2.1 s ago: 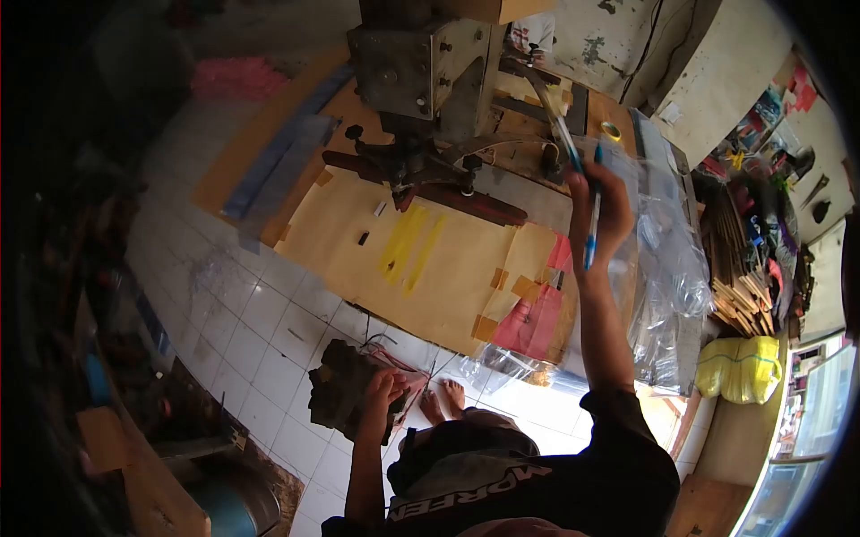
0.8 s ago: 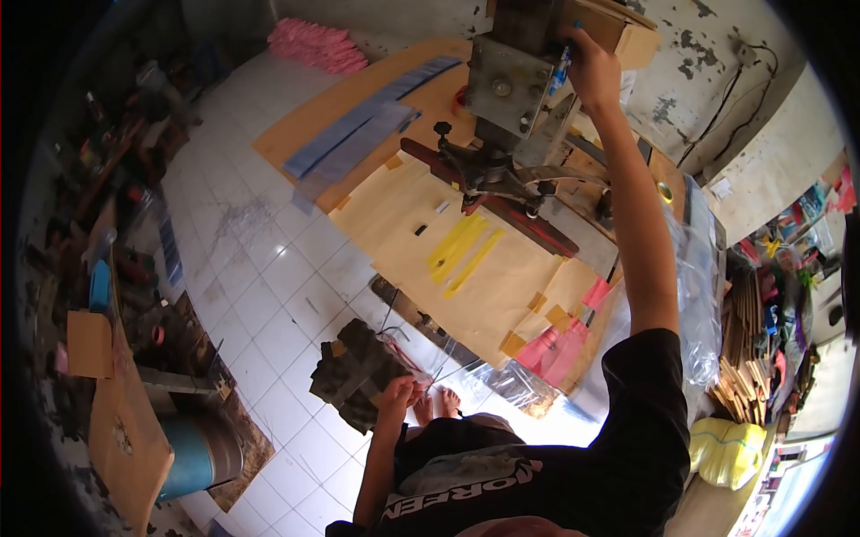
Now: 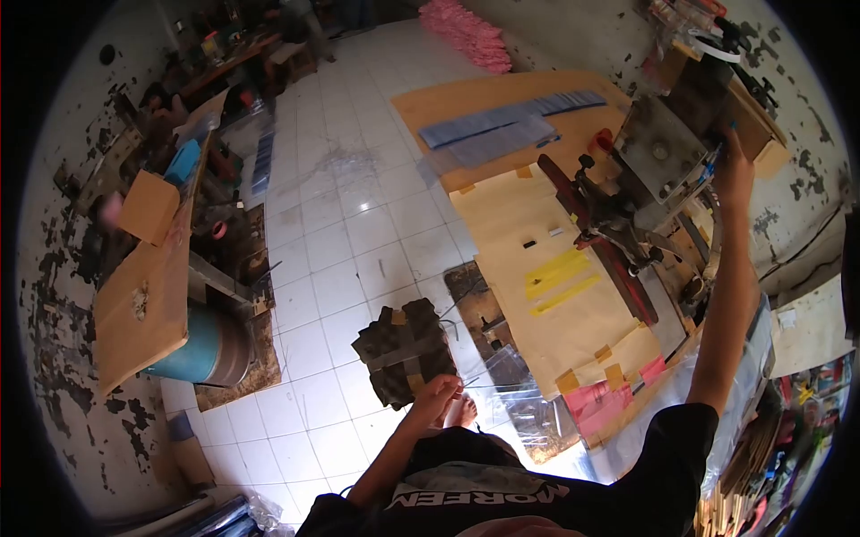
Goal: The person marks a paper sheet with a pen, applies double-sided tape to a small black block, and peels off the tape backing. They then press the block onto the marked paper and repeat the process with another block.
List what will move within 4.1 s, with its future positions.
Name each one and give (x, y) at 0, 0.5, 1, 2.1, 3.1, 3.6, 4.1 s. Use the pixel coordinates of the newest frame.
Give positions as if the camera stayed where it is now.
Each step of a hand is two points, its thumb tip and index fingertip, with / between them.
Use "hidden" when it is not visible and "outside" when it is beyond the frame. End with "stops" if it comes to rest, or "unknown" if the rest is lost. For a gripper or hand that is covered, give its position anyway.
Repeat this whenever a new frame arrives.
blue ballpoint pen: (714, 158) (722, 168) (719, 179) (730, 170) (726, 161) (719, 163) (697, 327)
left hand: (454, 379)/(459, 379) (457, 377)/(462, 374) (456, 373)/(461, 373) (459, 376)/(463, 375) (462, 373)/(467, 373) (462, 373)/(466, 373) (441, 353)/(445, 351)
right hand: (723, 144)/(719, 122) (733, 161)/(732, 139) (732, 171)/(732, 155) (740, 158)/(741, 144) (738, 151)/(738, 139) (735, 156)/(731, 142) (691, 299)/(695, 288)

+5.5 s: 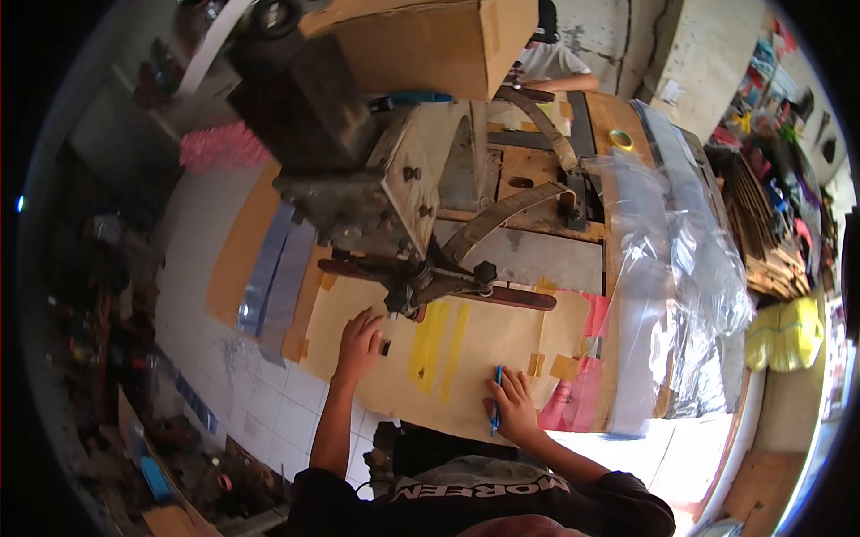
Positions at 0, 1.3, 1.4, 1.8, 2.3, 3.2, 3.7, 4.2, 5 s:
blue ballpoint pen: (496, 399) (494, 406) (494, 407) (494, 408) (510, 404) (372, 414) (297, 226) (396, 233) (410, 240)
left hand: (377, 329)/(379, 315) (370, 363)/(373, 339) (371, 362)/(373, 339) (369, 363)/(371, 339) (360, 364)/(363, 348) (367, 419)/(367, 407) (280, 220)/(282, 206) (393, 230)/(402, 222) (405, 250)/(414, 244)
right hand: (489, 396)/(492, 376) (480, 404)/(488, 384) (480, 404)/(488, 385) (478, 404)/(488, 384) (497, 390)/(498, 378) (379, 411)/(384, 403) (433, 397)/(434, 383) (444, 398)/(446, 388) (447, 396)/(447, 389)

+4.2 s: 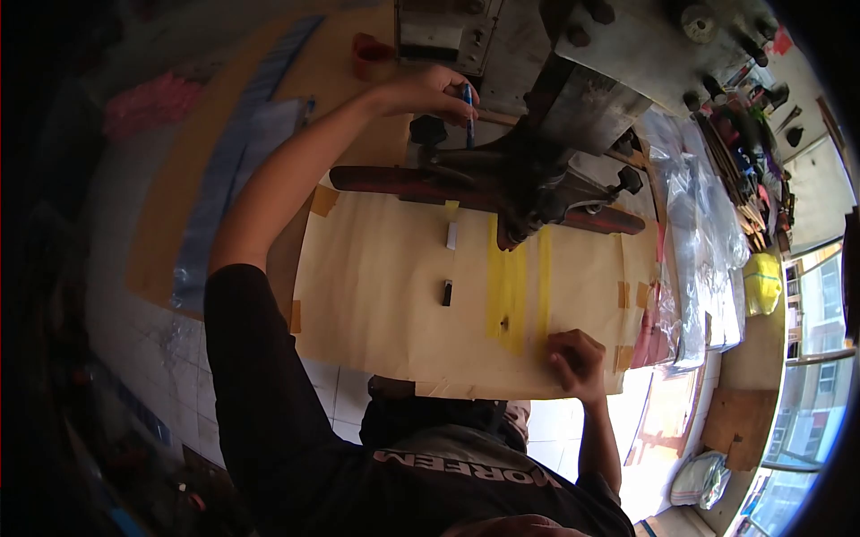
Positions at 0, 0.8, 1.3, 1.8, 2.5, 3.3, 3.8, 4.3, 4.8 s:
blue ballpoint pen: (469, 114) (480, 129) (487, 133) (481, 132) (467, 132) (481, 132) (470, 133) (401, 89) (179, 242)
left hand: (472, 105)/(475, 101) (474, 142)/(482, 137) (482, 142)/(495, 137) (477, 144)/(487, 137) (465, 144)/(475, 137) (480, 146)/(491, 139) (467, 146)/(478, 138) (395, 82)/(402, 75) (147, 252)/(142, 232)

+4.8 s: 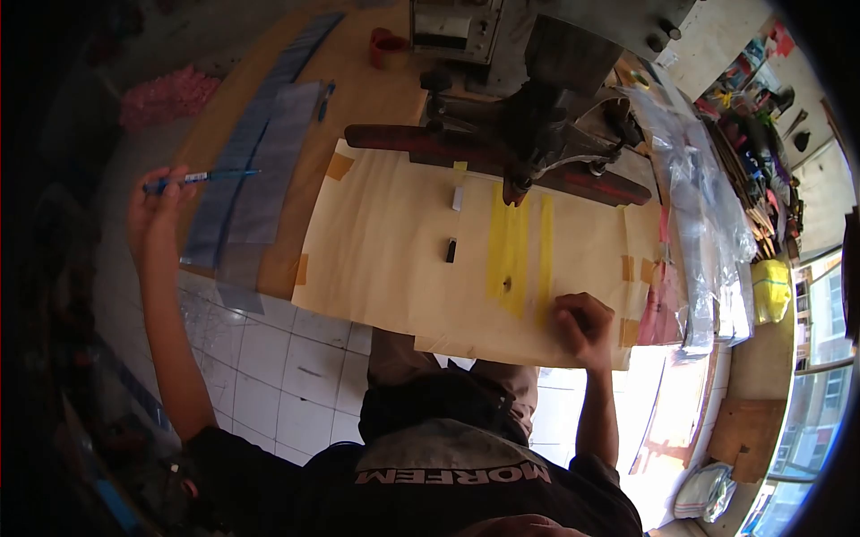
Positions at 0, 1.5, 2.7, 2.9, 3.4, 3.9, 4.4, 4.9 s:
blue ballpoint pen: (202, 177) (392, 276) (390, 274) (391, 276) (364, 222) (405, 248) (378, 255) (341, 58)
left hand: (171, 180)/(169, 165) (369, 262)/(363, 244) (366, 263)/(361, 247) (368, 264)/(362, 245) (325, 208)/(327, 188) (364, 224)/(371, 193) (377, 256)/(368, 228) (344, 61)/(347, 50)
right hand: (561, 310)/(560, 301) (567, 306)/(564, 298) (561, 307)/(563, 298) (562, 307)/(563, 298) (560, 311)/(559, 302) (526, 319)/(522, 294) (437, 301)/(433, 289) (430, 261)/(435, 258)

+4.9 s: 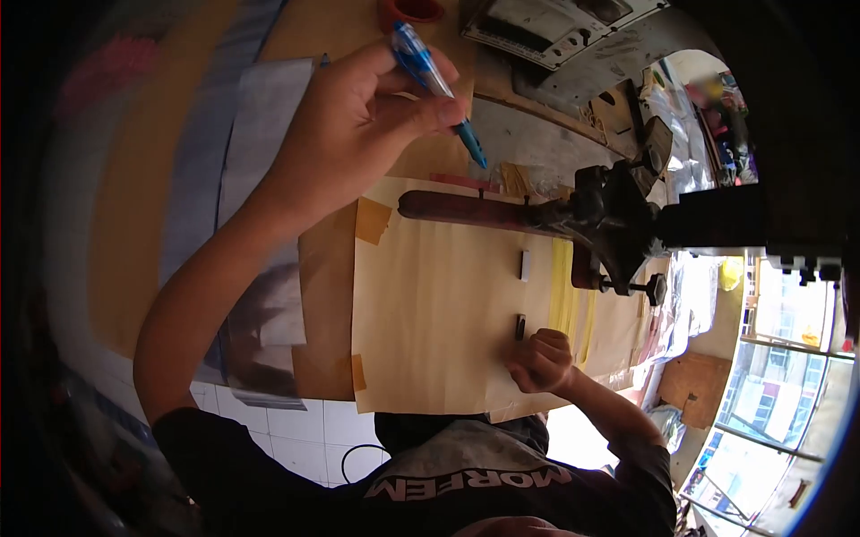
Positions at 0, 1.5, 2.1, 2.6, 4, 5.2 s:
blue ballpoint pen: (441, 91) (567, 145) (566, 164) (567, 170) stops
left hand: (453, 107)/(450, 74) (555, 162)/(556, 154) (547, 177)/(547, 173) stops
right hand: (509, 352)/(517, 352) (518, 373)/(533, 364) (512, 365)/(525, 344) (510, 362)/(524, 338) (507, 350)/(519, 324) (506, 361)/(516, 335)

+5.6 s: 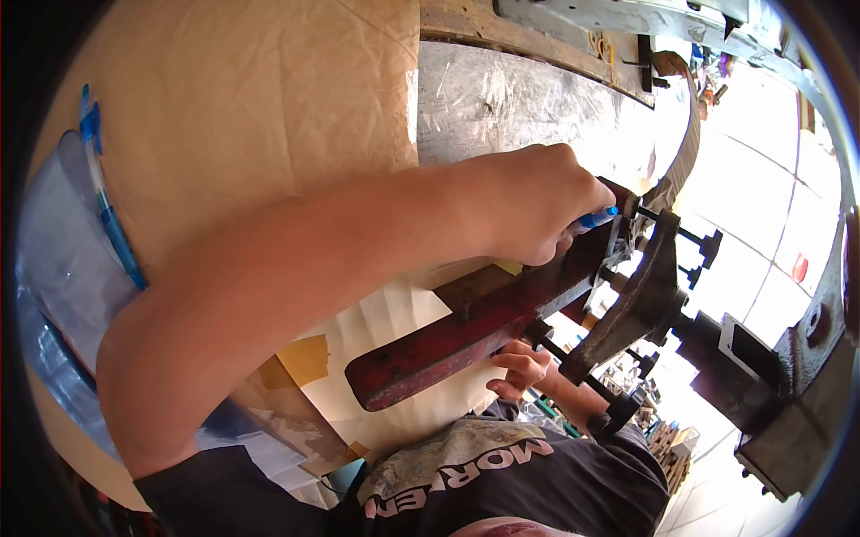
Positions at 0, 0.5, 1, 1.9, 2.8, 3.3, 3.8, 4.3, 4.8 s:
blue ballpoint pen: (593, 220) (591, 223) (586, 221) (577, 221) (582, 229) (698, 185) (491, 500) outside (505, 443)
left hand: (553, 229)/(562, 219) (550, 230)/(558, 223) (565, 222)/(578, 216) (552, 222)/(567, 223) (548, 230)/(564, 228) (696, 229)/(704, 189) unknown
right hand: (487, 378)/(494, 353) (486, 382)/(494, 358) (486, 382)/(491, 359) (486, 380)/(491, 357) (488, 376)/(496, 355) (491, 373)/(497, 361) (496, 368)/(502, 368) (552, 397)/(553, 398) (513, 436)/(511, 427)

